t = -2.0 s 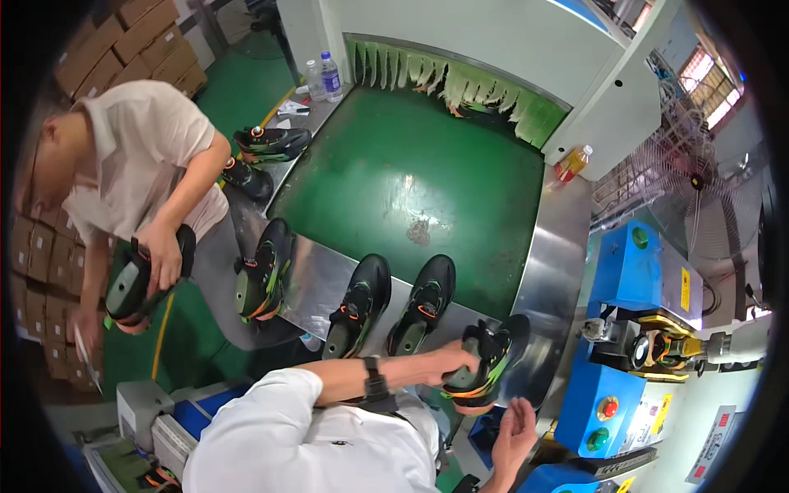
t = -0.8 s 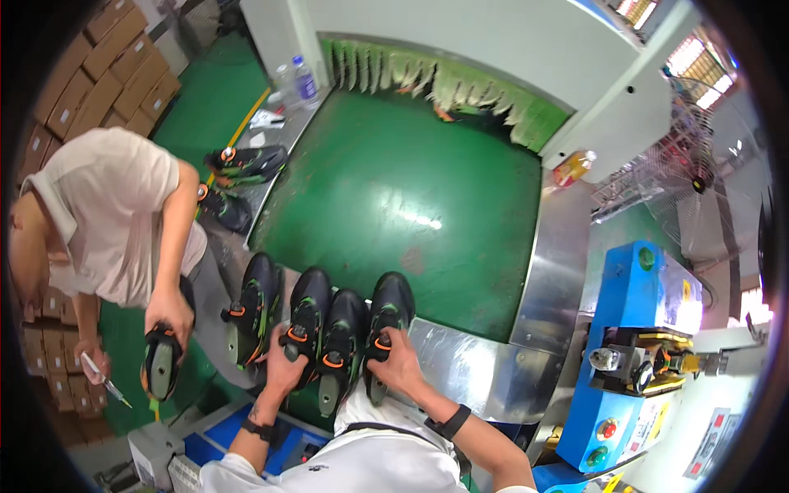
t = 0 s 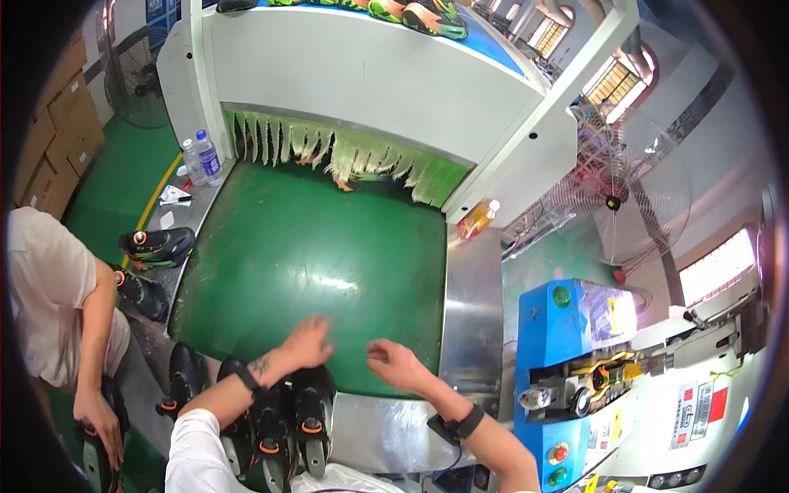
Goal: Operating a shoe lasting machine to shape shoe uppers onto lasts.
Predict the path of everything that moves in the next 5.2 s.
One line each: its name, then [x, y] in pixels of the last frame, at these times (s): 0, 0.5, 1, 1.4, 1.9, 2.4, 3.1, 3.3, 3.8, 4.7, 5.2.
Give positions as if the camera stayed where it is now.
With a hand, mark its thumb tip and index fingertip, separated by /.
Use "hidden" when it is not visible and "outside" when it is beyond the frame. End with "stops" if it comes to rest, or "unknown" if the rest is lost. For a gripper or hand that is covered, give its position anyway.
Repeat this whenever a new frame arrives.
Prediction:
black sneaker with green and orange trim: [367, 182] [354, 173] [367, 199] [421, 416] outside outside outside [533, 486] outside stops
left hand: [328, 348]/[328, 321] [311, 308]/[310, 287] [311, 306]/[310, 285] [388, 363]/[385, 395] [509, 488]/[487, 489] outside [512, 471]/[514, 458] [484, 476]/[500, 453] outside/[493, 466] outside/[494, 466] outside/[493, 473]
right hand: [374, 359]/[373, 344] [375, 187]/[372, 161] [383, 217]/[384, 192] [432, 445]/[452, 418] outside outside outside outside outside outside outside

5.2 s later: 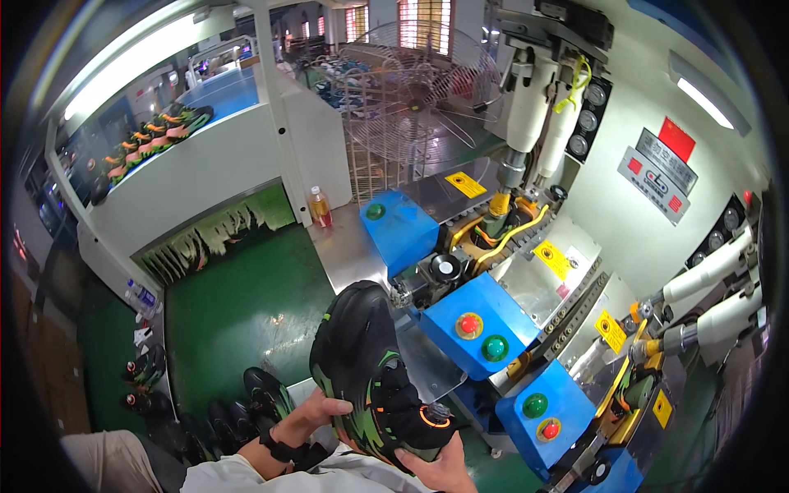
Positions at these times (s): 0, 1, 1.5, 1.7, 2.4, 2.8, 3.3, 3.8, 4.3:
black sneaker with green and orange trim: [376, 376] [467, 380] [495, 340] [497, 336] [503, 243] [498, 240] [497, 239] [490, 222] [485, 224]
black sneaker with green and orange trim: [491, 226] [491, 226] [493, 225] [476, 197] [317, 326] [354, 365] [368, 329] [354, 357] [354, 357]
left hand: [346, 408]/[366, 372] [431, 311]/[413, 280] [494, 232]/[499, 222] [455, 211]/[467, 198] [285, 360]/[288, 360] [332, 401]/[323, 382] [370, 362]/[361, 331] [404, 324]/[403, 306] [396, 328]/[392, 306]
right hand: [398, 449]/[419, 410] [484, 434]/[501, 410] [498, 389]/[525, 379] [504, 369]/[523, 359] [513, 223]/[527, 230] [508, 224]/[521, 227] [508, 223]/[521, 230] [400, 273]/[411, 247] [474, 230]/[497, 225]

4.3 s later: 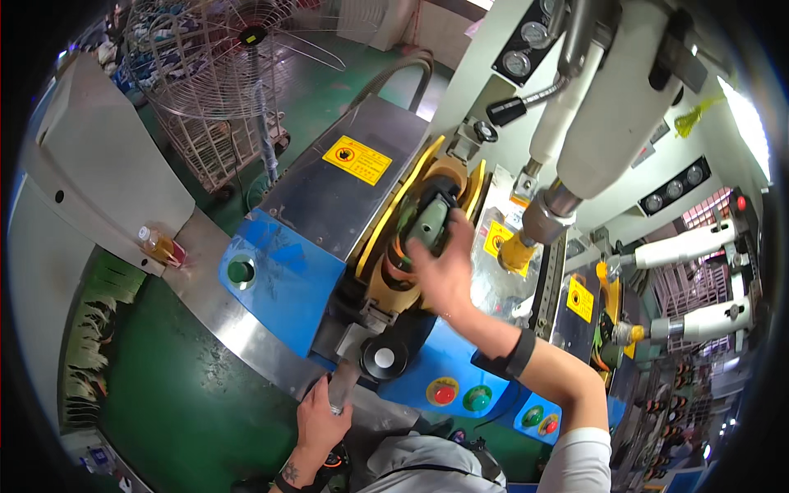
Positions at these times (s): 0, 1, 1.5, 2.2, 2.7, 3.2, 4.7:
black sneaker with green and orange trim: [333, 468] [333, 468] [333, 468] [327, 447] [326, 469] outside hidden
left hand: [346, 402]/[325, 375] [341, 408]/[321, 388] [344, 391]/[328, 371] [341, 462]/[315, 439] [332, 458]/[314, 445] outside [200, 464]/[183, 452]
right hand: [406, 245]/[437, 222] [320, 347]/[314, 299] [330, 357]/[327, 307] [452, 464]/[450, 441] [429, 484]/[419, 471] outside [103, 393]/[100, 374]

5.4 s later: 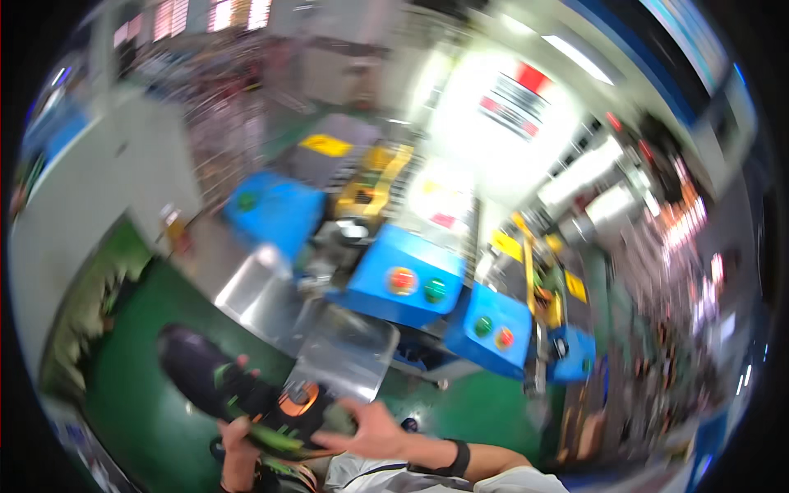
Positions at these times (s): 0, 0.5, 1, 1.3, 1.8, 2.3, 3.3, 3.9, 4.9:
black sneaker with green and orange trim: [247, 397] [552, 371] [597, 358] [604, 363] [562, 283] [553, 277] [578, 280] stops
black sneaker with green and orange trim: [548, 281] [548, 281] [537, 277] [553, 275] [492, 384] [375, 451] [390, 420] [307, 424] hidden
left hand: [246, 421]/[233, 368] [515, 375]/[495, 348] [542, 278]/[532, 260] [561, 276]/[549, 263] [497, 432]/[461, 396] [377, 491]/[369, 492] [378, 454]/[358, 434] [319, 433]/[293, 418] [184, 427]/[169, 416]
right hand: [329, 436]/[335, 404] [550, 405]/[541, 383] [597, 399]/[598, 384] [601, 400]/[603, 384] [563, 276]/[558, 275] [545, 280]/[551, 274] [442, 360]/[445, 335] [382, 404]/[378, 399] [114, 299]/[106, 283]

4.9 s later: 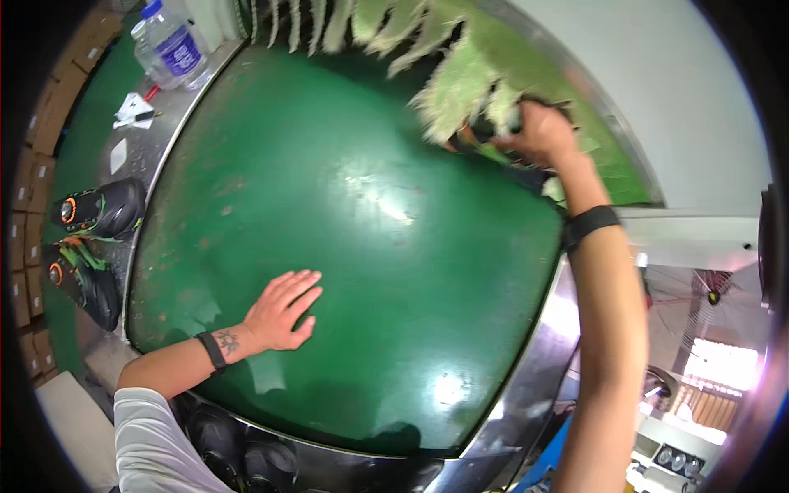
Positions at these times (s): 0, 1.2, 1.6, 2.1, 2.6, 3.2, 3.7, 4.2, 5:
black sneaker with green and orange trim: [607, 490] [607, 490] [607, 490] [614, 482] [556, 409] [444, 451] [489, 489] outside [401, 468]
black sneaker with green and orange trim: hidden hidden outside outside outside outside hidden hidden [348, 475]
black sneaker with green and orange trim: [499, 138] outside outside outside [604, 481] [592, 470] [606, 474] stops
left hand: [308, 319]/[318, 290] outside outside/[578, 492] [613, 471]/[618, 466] [496, 473]/[516, 451] outside/[429, 479] outside outside outside/[338, 475]
right hand: [500, 138]/[521, 113] outside outside outside [606, 477]/[604, 473] [599, 461]/[595, 464] outside outside outside/[403, 483]

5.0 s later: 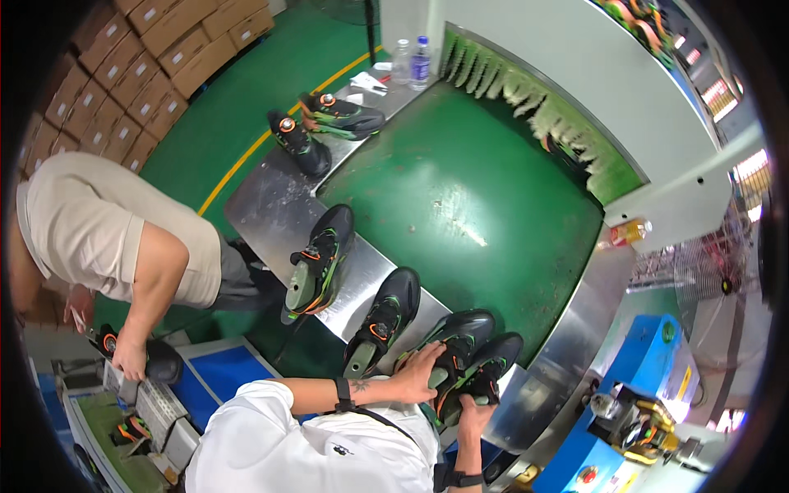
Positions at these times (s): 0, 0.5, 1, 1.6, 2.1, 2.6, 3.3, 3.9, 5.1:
black sneaker with green and orange trim: [481, 375] [442, 361] [417, 336] [429, 319] stops
black sneaker with green and orange trim: [446, 351] [412, 339] [388, 307] [388, 305] stops
black sneaker with green and orange trim: [565, 155] [565, 155] [565, 155] [565, 155] [565, 155] [565, 155] [572, 166] [512, 293] [560, 467]
left hand: [432, 388]/[441, 344] [387, 384]/[390, 342] [359, 348]/[369, 310] [377, 342]/[371, 303] [435, 331]/[447, 304] [464, 227]/[474, 204] [457, 230]/[462, 209] [484, 229]/[475, 213] [537, 473]/[551, 456]
right hand: [463, 393]/[483, 380] [419, 388]/[453, 370] [400, 361]/[436, 346] [418, 356]/[437, 334] [462, 378]/[468, 365] [557, 262]/[562, 251] [579, 172]/[579, 171] [520, 293]/[529, 290] outside

